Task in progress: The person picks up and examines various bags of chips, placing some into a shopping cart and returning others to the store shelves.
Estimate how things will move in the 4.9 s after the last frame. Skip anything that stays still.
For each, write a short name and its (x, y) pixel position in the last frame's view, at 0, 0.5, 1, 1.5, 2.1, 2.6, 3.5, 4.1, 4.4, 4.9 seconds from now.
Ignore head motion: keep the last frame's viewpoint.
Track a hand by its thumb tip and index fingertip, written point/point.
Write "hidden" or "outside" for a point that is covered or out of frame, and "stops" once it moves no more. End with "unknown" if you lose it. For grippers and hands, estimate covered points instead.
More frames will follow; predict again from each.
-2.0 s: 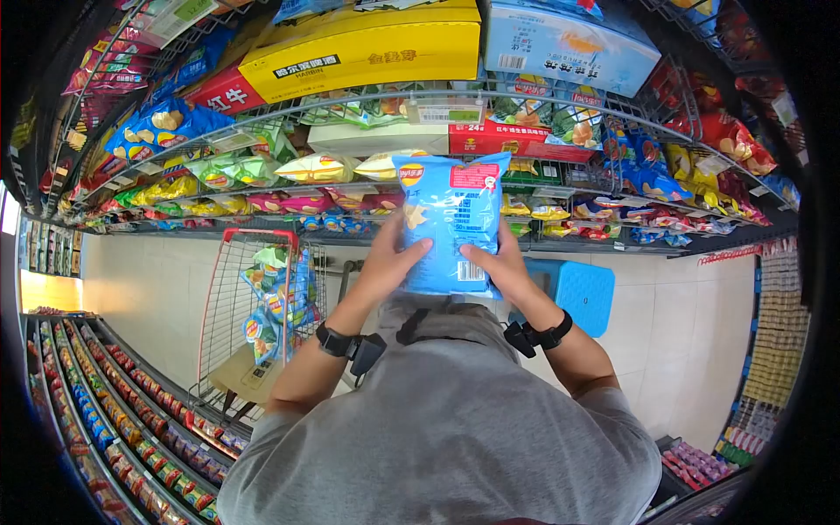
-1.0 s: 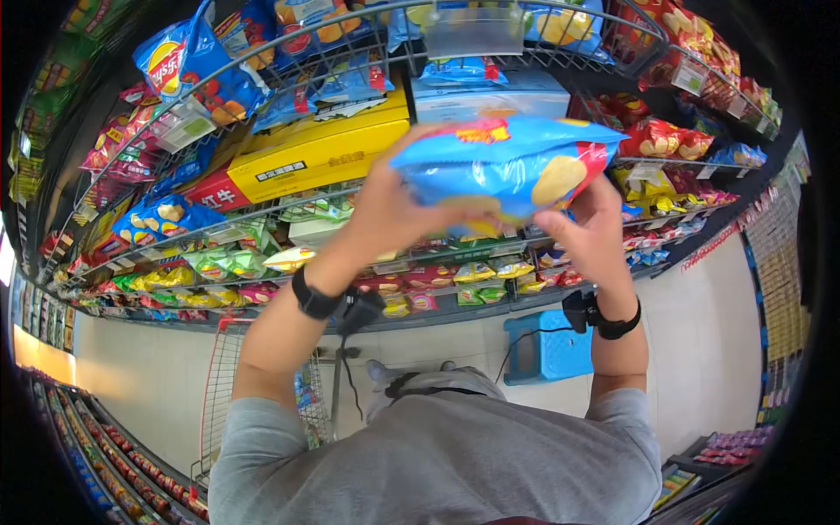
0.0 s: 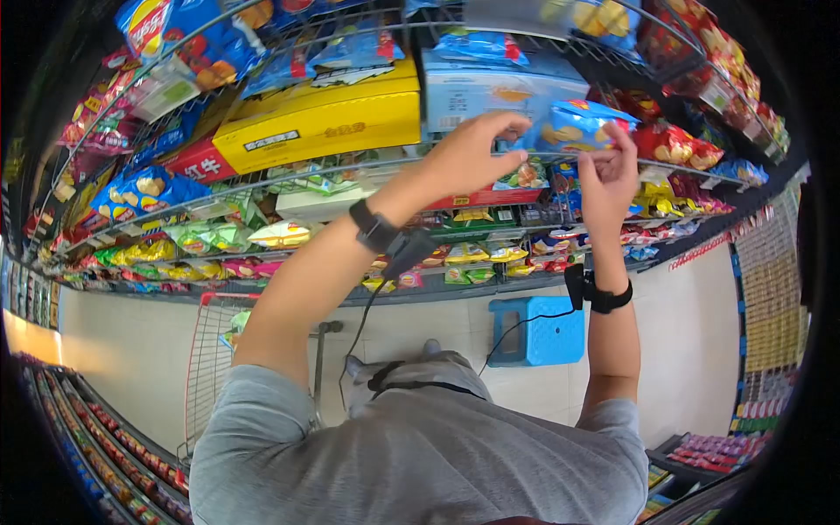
light blue Lay's lime chip bag: (253, 390) (253, 390) (253, 390) (263, 403) (261, 397) (184, 350) (257, 327) (340, 328) (395, 323) (435, 308)
left hand: (522, 156)/(525, 128) (287, 342)/(288, 336) (257, 399)/(255, 396) (260, 411)/(261, 411) (264, 410)/(263, 412) (165, 364)/(166, 365) (240, 343)/(236, 312) (325, 341)/(318, 313) (385, 337)/(372, 305) (421, 322)/(405, 281)
right hand: (583, 156)/(607, 127) (325, 318)/(319, 313) (228, 374)/(227, 373) (222, 380)/(222, 379) (225, 365)/(225, 364) (199, 345)/(195, 307) (246, 328)/(260, 309) (339, 330)/(349, 312) (408, 327)/(413, 308) (453, 315)/(455, 293)

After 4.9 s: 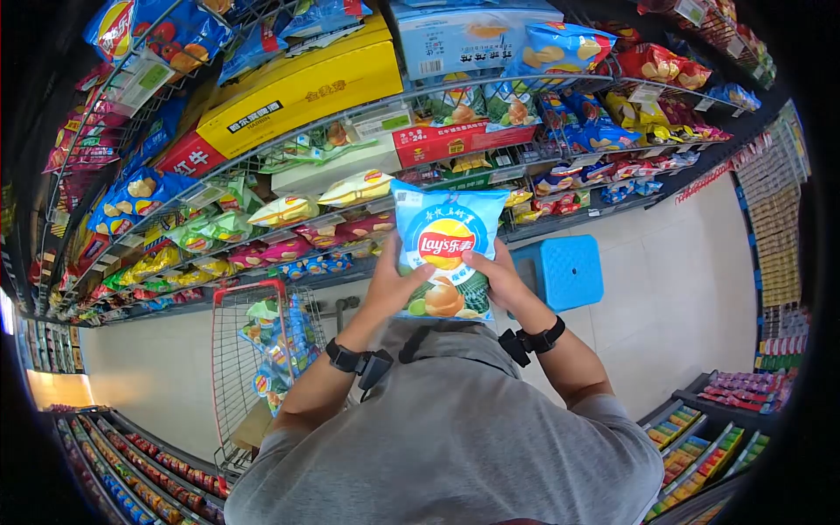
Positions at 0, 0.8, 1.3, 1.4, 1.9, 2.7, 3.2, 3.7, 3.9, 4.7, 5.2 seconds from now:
light blue Lay's lime chip bag: (446, 252) (451, 225) (412, 242) (423, 266) (441, 241) (436, 245) (440, 235) (414, 174) (424, 183) (480, 2) (470, 48)
left hand: (433, 265)/(410, 227) (417, 259)/(398, 221) (404, 261)/(390, 232) (414, 279)/(405, 241) (441, 281)/(408, 223) (425, 253)/(407, 233) (423, 251)/(404, 224) (433, 230)/(396, 185) (414, 191)/(389, 159) (480, 28)/outside (450, 64)/(438, 31)
right hand: (465, 253)/(464, 233) (457, 234)/(469, 207) (463, 241)/(470, 198) (470, 240)/(464, 198) (476, 204)/(468, 197) (455, 244)/(448, 241) (458, 247)/(456, 227) (460, 253)/(454, 208) (488, 192)/(495, 145) (529, 17)/outside (527, 38)/(523, 21)

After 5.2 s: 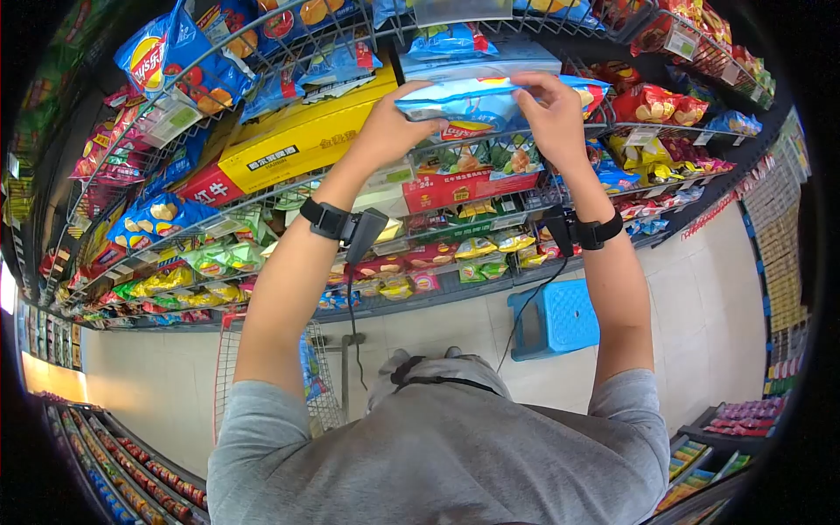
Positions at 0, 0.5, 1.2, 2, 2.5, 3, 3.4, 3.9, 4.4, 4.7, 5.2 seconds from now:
light blue Lay's lime chip bag: (466, 105) (467, 114) (398, 137) stops
green Lay's cucumber chip bag: (269, 339) (269, 339) (269, 339) (269, 339) (280, 338) (242, 331) (214, 323) (335, 302) (327, 320) (301, 323) (273, 329)
left hand: (446, 122)/(437, 90) (401, 135)/(398, 107) (285, 396)/(287, 391) (287, 345)/(288, 340) (299, 340)/(300, 339) (235, 339)/(235, 335) (201, 356)/(200, 351) (311, 351)/(300, 317) (317, 324)/(312, 307) (288, 325)/(290, 309) (256, 327)/(262, 316)
right hand: (516, 95)/(513, 78) (513, 85)/(509, 79) (119, 354)/(117, 345) (219, 324)/(216, 323) (258, 323)/(256, 319) (262, 327)/(260, 326) (246, 306)/(251, 326) (341, 294)/(345, 287) (331, 315)/(338, 298) (307, 318)/(316, 303) (271, 327)/(280, 316)

